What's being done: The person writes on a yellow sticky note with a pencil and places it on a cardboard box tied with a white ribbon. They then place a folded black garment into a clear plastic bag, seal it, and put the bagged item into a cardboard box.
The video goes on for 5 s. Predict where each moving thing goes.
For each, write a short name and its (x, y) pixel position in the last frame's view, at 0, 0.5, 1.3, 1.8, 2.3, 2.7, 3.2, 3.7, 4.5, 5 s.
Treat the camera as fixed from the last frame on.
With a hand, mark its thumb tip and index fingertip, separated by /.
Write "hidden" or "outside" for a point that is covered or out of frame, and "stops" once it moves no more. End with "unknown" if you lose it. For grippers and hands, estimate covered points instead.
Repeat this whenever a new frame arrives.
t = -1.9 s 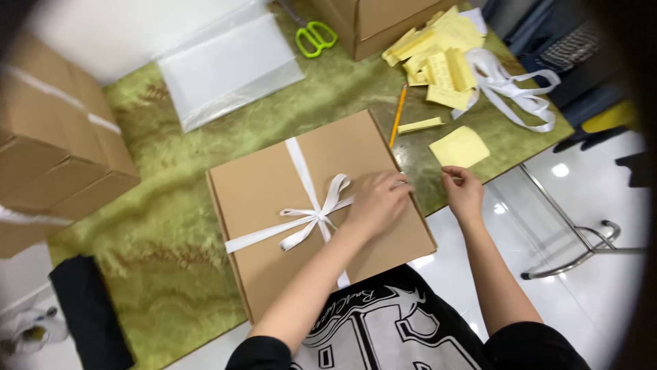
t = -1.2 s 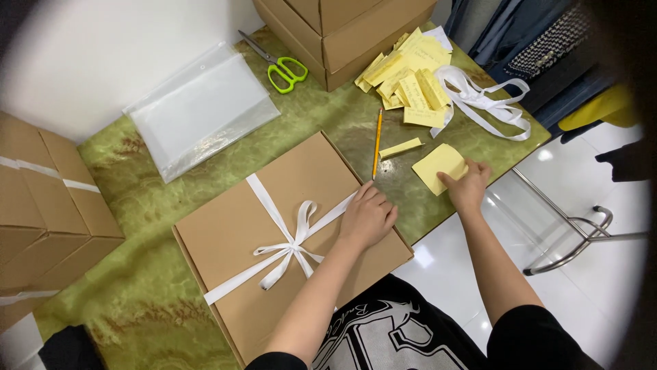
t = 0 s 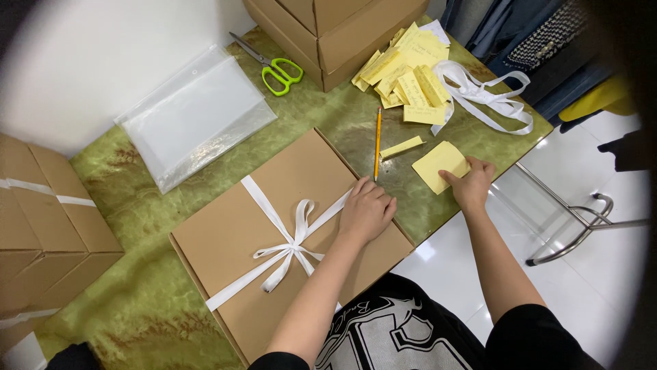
yellow sticky note with handwriting: (424, 47) (424, 47) (424, 47) (424, 50) (445, 61) (374, 149) (350, 171) (341, 164) (349, 190) (348, 191)
left hand: (395, 200)/(384, 208) (386, 165)/(379, 169) (374, 131)/(366, 145) (370, 133)/(364, 145) (369, 128)/(368, 123) (365, 161)/(354, 121) (311, 159)/(322, 167) (290, 152)/(332, 167) (329, 190)/(332, 175) (336, 199)/(337, 179)
right hand: (440, 175)/(467, 160) (441, 172)/(468, 154) (428, 55)/(443, 65) (435, 51)/(439, 52) (468, 58)/(483, 43) (402, 138)/(400, 126) (372, 158)/(366, 148) (379, 142)/(375, 157) (373, 178)/(361, 176) (351, 185)/(347, 170)

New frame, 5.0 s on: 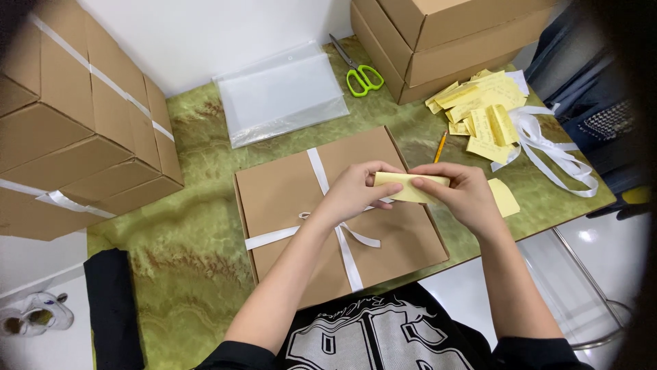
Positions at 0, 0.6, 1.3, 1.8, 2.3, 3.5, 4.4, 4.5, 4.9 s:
yellow sticky note with handwriting: (411, 187) (409, 190) (400, 192) (374, 176) (354, 163) (341, 163) stops
yellow pencil: (439, 149) (439, 149) (439, 149) (439, 149) (435, 163) (379, 149) stops
left hand: (400, 188)/(404, 174) (396, 180)/(402, 177) (387, 181)/(385, 184) (355, 175)/(358, 173) (335, 170)/(330, 169) (329, 179)/(313, 152) stops
right hand: (416, 182)/(416, 168) (413, 184)/(415, 169) (409, 183)/(412, 177) (401, 156)/(400, 155) (423, 184)/(430, 190) (335, 165)/(335, 162) (336, 173)/(337, 172) stops

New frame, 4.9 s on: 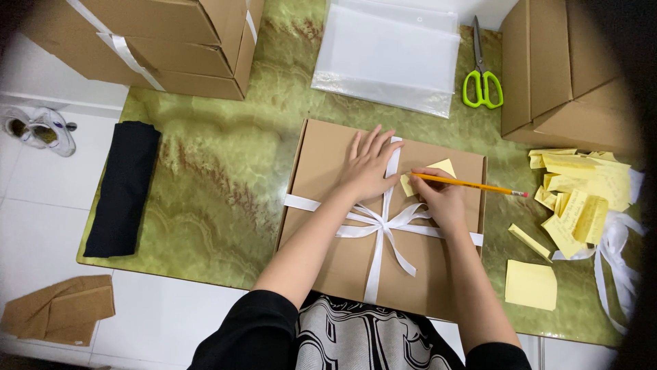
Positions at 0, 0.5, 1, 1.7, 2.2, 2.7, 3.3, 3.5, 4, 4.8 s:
yellow pencil: (468, 184) (464, 182) (465, 182) (467, 183) (468, 182) (474, 181) (475, 182) (478, 179) (481, 178) (483, 180)
right hand: (412, 179)/(414, 172) (408, 182)/(409, 178) (412, 180)/(412, 176) (412, 179)/(412, 177) (414, 179)/(414, 176) (418, 178)/(418, 175) (421, 175)/(421, 172) stops

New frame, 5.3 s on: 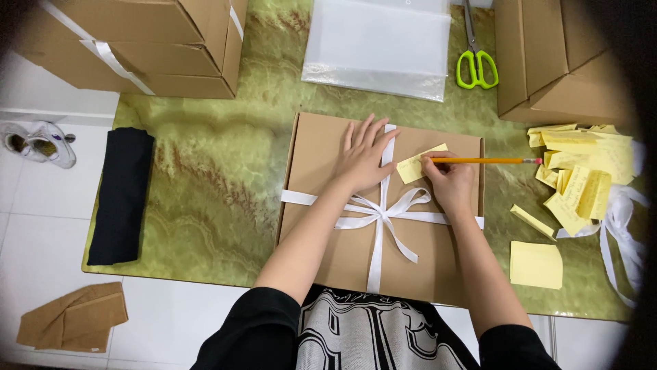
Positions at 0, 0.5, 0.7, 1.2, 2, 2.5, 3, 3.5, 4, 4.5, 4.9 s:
yellow pencil: (483, 160) (483, 164) (484, 161) (488, 162) (491, 163) (491, 161) (494, 161) (496, 163) (497, 163) stops
right hand: (425, 160)/(425, 155) (427, 158)/(427, 155) (426, 160)/(428, 156) (429, 159)/(429, 156) (433, 156)/(433, 152) (434, 156)/(433, 152) (436, 155)/(436, 152) (439, 152)/(438, 150) (440, 153)/(440, 148) (444, 152)/(443, 147) (446, 151)/(446, 146)

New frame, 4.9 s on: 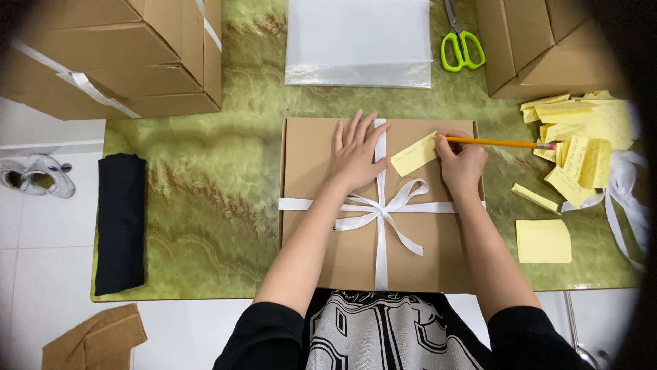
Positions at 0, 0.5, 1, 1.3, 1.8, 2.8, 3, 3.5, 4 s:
yellow pencil: (497, 142) (505, 149) (462, 157) (462, 159) (466, 157) (520, 172) (500, 164) (472, 149) (467, 156)
left hand: (389, 160)/(387, 125) (391, 164)/(388, 126) (391, 164)/(388, 126) (391, 163)/(387, 125) (390, 163)/(388, 126) (393, 163)/(400, 149) stops
right hand: (439, 137)/(439, 133) (444, 137)/(443, 133) (405, 164)/(404, 159) (408, 162)/(406, 157) (411, 161)/(409, 157) (463, 141)/(463, 137) (435, 144)/(440, 137) (413, 159)/(413, 156) (411, 159)/(411, 155)

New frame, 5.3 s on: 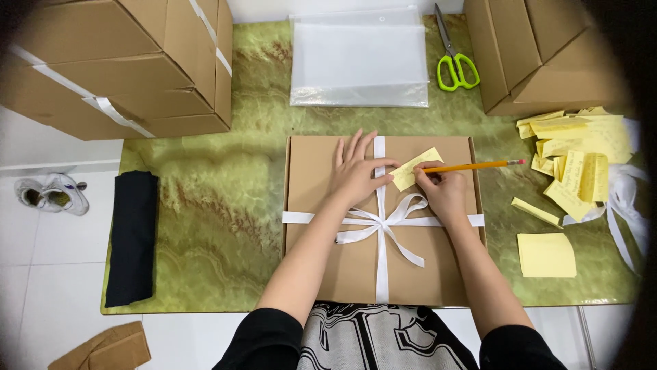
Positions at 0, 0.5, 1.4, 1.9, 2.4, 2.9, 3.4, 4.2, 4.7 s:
yellow pencil: (469, 165) (468, 165) (471, 168) (478, 167) (477, 167) (480, 167) (487, 161) (490, 163) (493, 164)
right hand: (417, 173)/(415, 170) (415, 171)/(415, 168) (424, 167)/(424, 164) (427, 167)/(427, 164) (426, 167)/(426, 165) (429, 166)/(428, 164) (432, 164)/(432, 160) (436, 162)/(435, 159) (438, 161)/(438, 157)

